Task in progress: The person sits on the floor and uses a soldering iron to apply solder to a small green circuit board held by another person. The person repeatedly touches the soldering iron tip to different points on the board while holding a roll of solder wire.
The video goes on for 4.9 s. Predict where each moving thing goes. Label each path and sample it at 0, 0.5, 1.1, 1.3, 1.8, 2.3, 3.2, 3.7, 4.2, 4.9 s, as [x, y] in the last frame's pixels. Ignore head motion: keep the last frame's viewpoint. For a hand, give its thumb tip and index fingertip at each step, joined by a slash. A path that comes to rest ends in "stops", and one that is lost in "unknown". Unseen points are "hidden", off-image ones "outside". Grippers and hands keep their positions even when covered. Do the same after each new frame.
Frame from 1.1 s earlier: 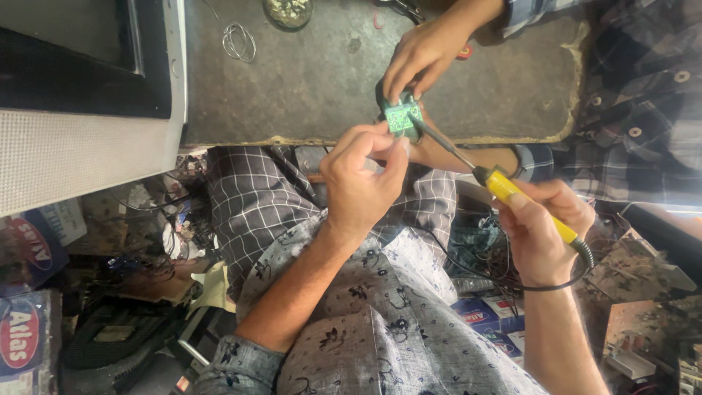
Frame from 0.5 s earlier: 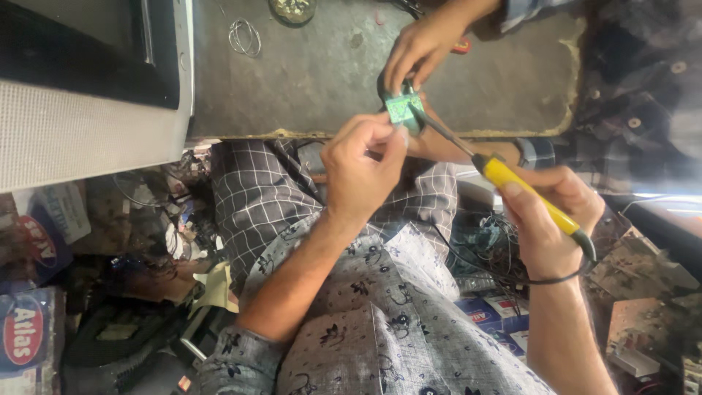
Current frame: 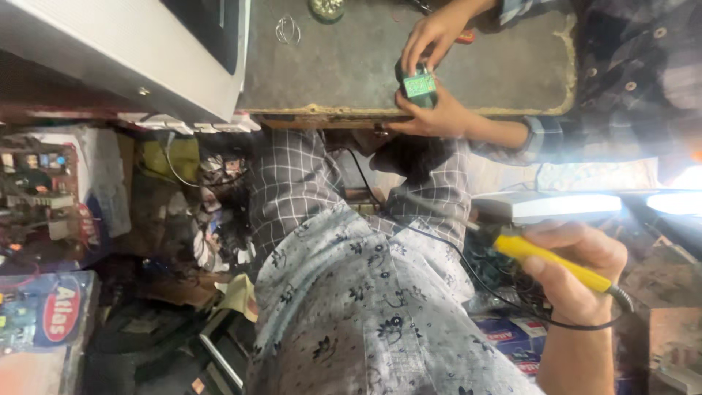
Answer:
yellow-handled soldering iron: [516, 247] [504, 269] [524, 234] [524, 205] [520, 185] [499, 183] [492, 171] [505, 167] stops
small white roll of solder wire: hidden [249, 214] [371, 149] [387, 145] [409, 130] [406, 127] [399, 128] stops
left hand: [149, 319]/[137, 320] [238, 212]/[239, 207] [366, 143]/[366, 145] [383, 133]/[383, 138] [413, 118]/[407, 122] [414, 114]/[402, 116] [415, 115]/[398, 121] [414, 114]/[401, 119] stops
right hand: [534, 260]/[534, 249] [521, 289]/[533, 275] [533, 245]/[552, 242] [531, 211]/[547, 207] [532, 190]/[544, 187] [511, 190]/[519, 189] [504, 179]/[510, 171] [520, 174]/[521, 169] [517, 175]/[522, 172] [519, 171]/[521, 165]

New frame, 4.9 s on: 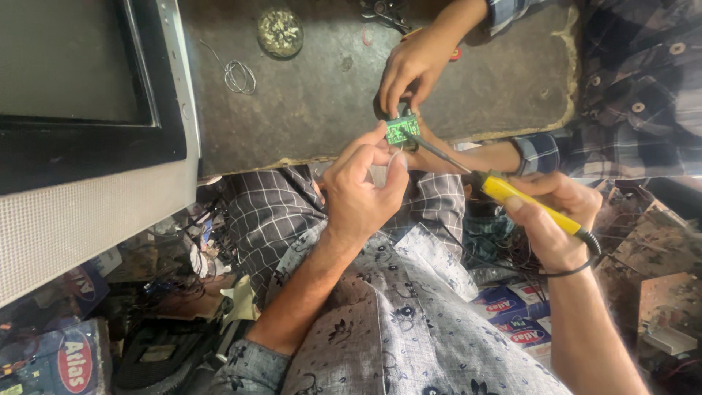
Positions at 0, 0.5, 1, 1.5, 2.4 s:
yellow-handled soldering iron: [499, 190] [538, 213] [502, 209] [496, 203] [509, 180]
right hand: [517, 198]/[519, 188] [557, 220]/[565, 210] [515, 215]/[524, 212] [510, 207]/[517, 198] [529, 189]/[531, 178]

